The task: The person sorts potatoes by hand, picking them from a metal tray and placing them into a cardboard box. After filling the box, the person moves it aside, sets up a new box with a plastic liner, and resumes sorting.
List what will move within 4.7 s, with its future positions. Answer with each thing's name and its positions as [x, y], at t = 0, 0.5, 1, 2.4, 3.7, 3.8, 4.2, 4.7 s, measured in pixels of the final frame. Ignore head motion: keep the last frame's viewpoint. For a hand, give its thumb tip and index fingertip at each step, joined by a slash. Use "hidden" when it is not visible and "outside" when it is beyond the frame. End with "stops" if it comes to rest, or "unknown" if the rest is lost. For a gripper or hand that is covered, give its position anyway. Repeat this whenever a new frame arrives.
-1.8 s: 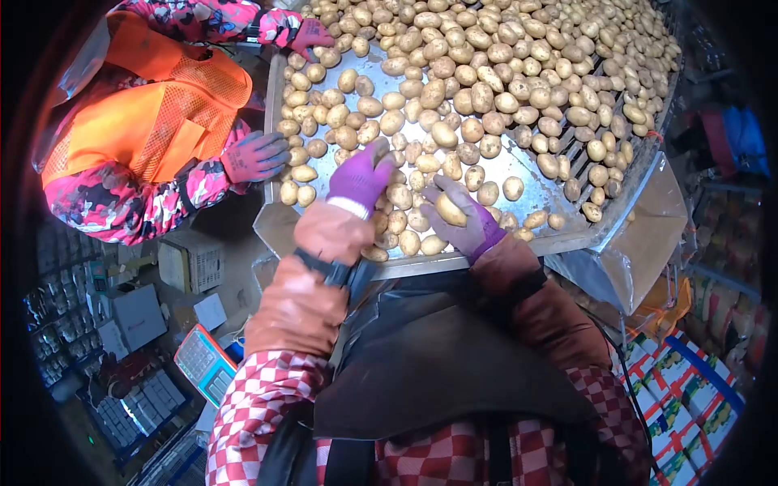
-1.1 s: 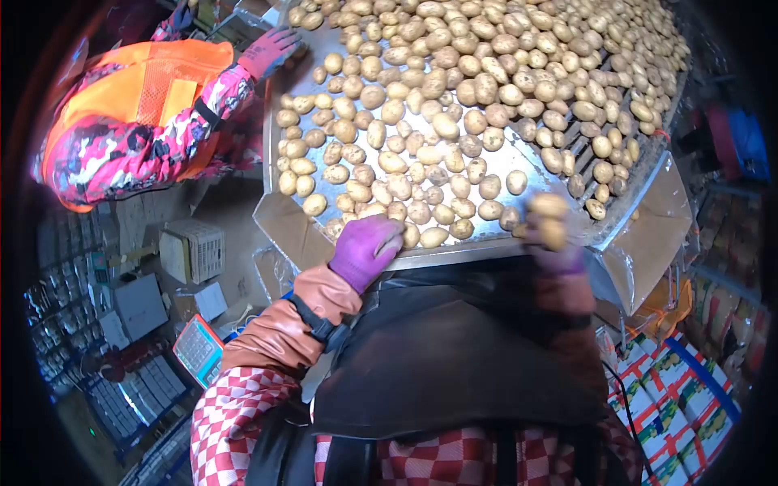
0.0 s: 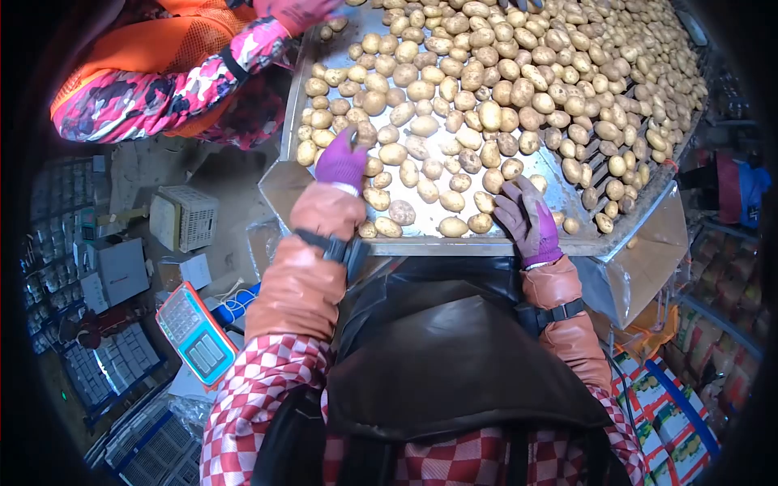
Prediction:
brownish potato: [363, 134] [432, 171] [709, 284] hidden hidden hidden hidden hidden
left hand: [363, 152]/[354, 133] [433, 174]/[420, 146] [351, 154]/[348, 142] [384, 171]/[374, 152] [408, 182]/[401, 153] [400, 187]/[391, 156] [414, 203]/[407, 166] [427, 163]/[426, 149]
right hand: [532, 193]/[518, 180] [494, 196]/[472, 183] [698, 267]/[691, 246] [498, 195]/[503, 170] [580, 192]/[573, 179] [556, 177]/[554, 160] [492, 163]/[494, 141] [598, 191]/[585, 168]

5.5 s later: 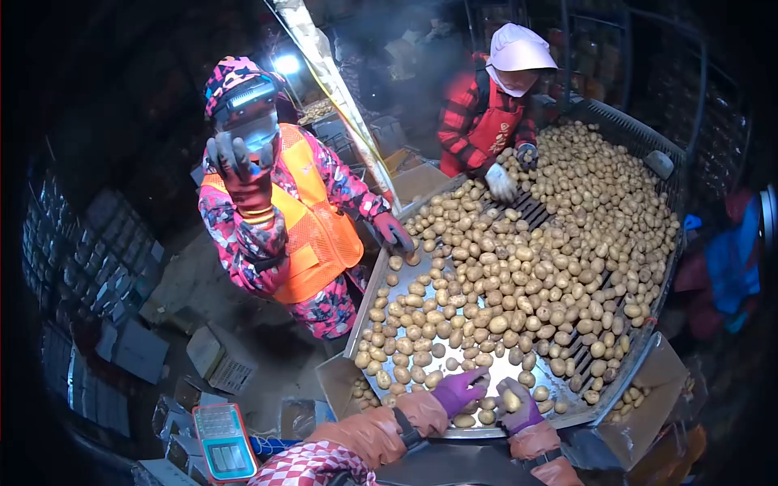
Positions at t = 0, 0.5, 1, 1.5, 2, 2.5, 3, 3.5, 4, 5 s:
left hand: [482, 389]/[482, 371] [460, 372]/[465, 349] [443, 394]/[441, 369] [442, 379]/[437, 354] [466, 404]/[466, 376] [425, 419]/[429, 401] [408, 385]/[403, 369] [415, 394]/[416, 383] [454, 388]/[457, 366] [415, 359]/[414, 342]
right hand: [523, 383]/[513, 380] [617, 401]/[607, 389] [484, 397]/[499, 371] [493, 409]/[499, 386] [481, 408]/[488, 381] [506, 412]/[515, 386] [508, 390]/[521, 372] [494, 405]/[496, 387] [501, 396]/[505, 378] [460, 420]/[459, 392]

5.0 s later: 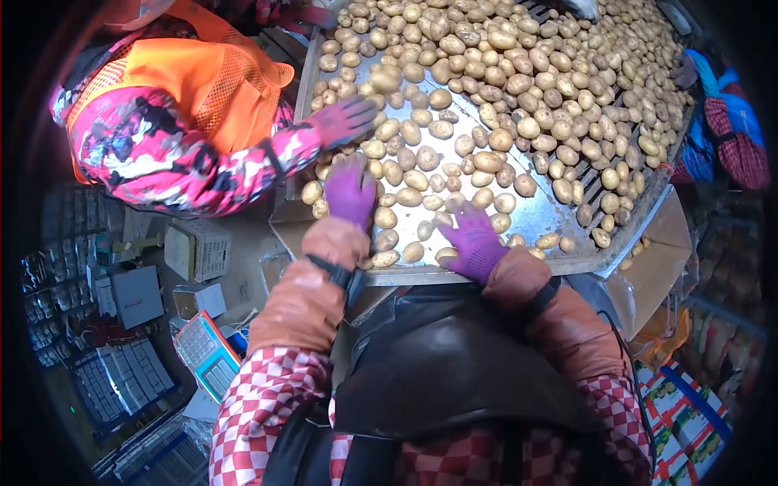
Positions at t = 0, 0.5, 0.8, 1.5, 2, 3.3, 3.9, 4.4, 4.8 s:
pale yellow potato: hidden [381, 160] [497, 211] [608, 297] hidden hidden hidden hidden hidden
left hand: [375, 182]/[370, 160] [403, 165]/[387, 146] [456, 144]/[445, 121] [441, 231]/[450, 195] [468, 241]/[472, 207] [414, 197]/[410, 174] [463, 171]/[455, 136] [411, 218]/[399, 188] [384, 214]/[367, 188]
right hand: [447, 262]/[441, 223] [481, 217]/[476, 197] [498, 212]/[493, 185] [623, 285]/[617, 278] [672, 301]/[665, 284] [444, 254]/[437, 232] [489, 253]/[492, 227] [495, 241]/[499, 220] [524, 225]/[535, 200]

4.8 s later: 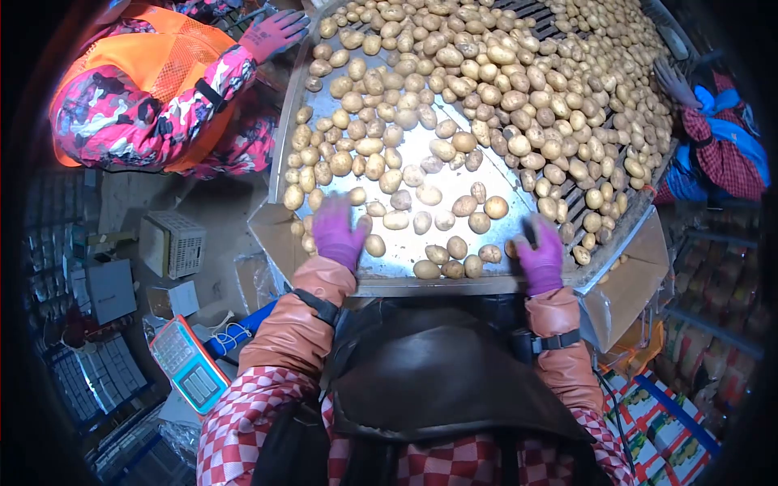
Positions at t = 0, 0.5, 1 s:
left hand: [368, 224]/[352, 197] [429, 188]/[425, 156] [351, 170]/[349, 154]
right hand: [510, 242]/[522, 218] [461, 271]/[462, 242] [462, 263]/[463, 239]

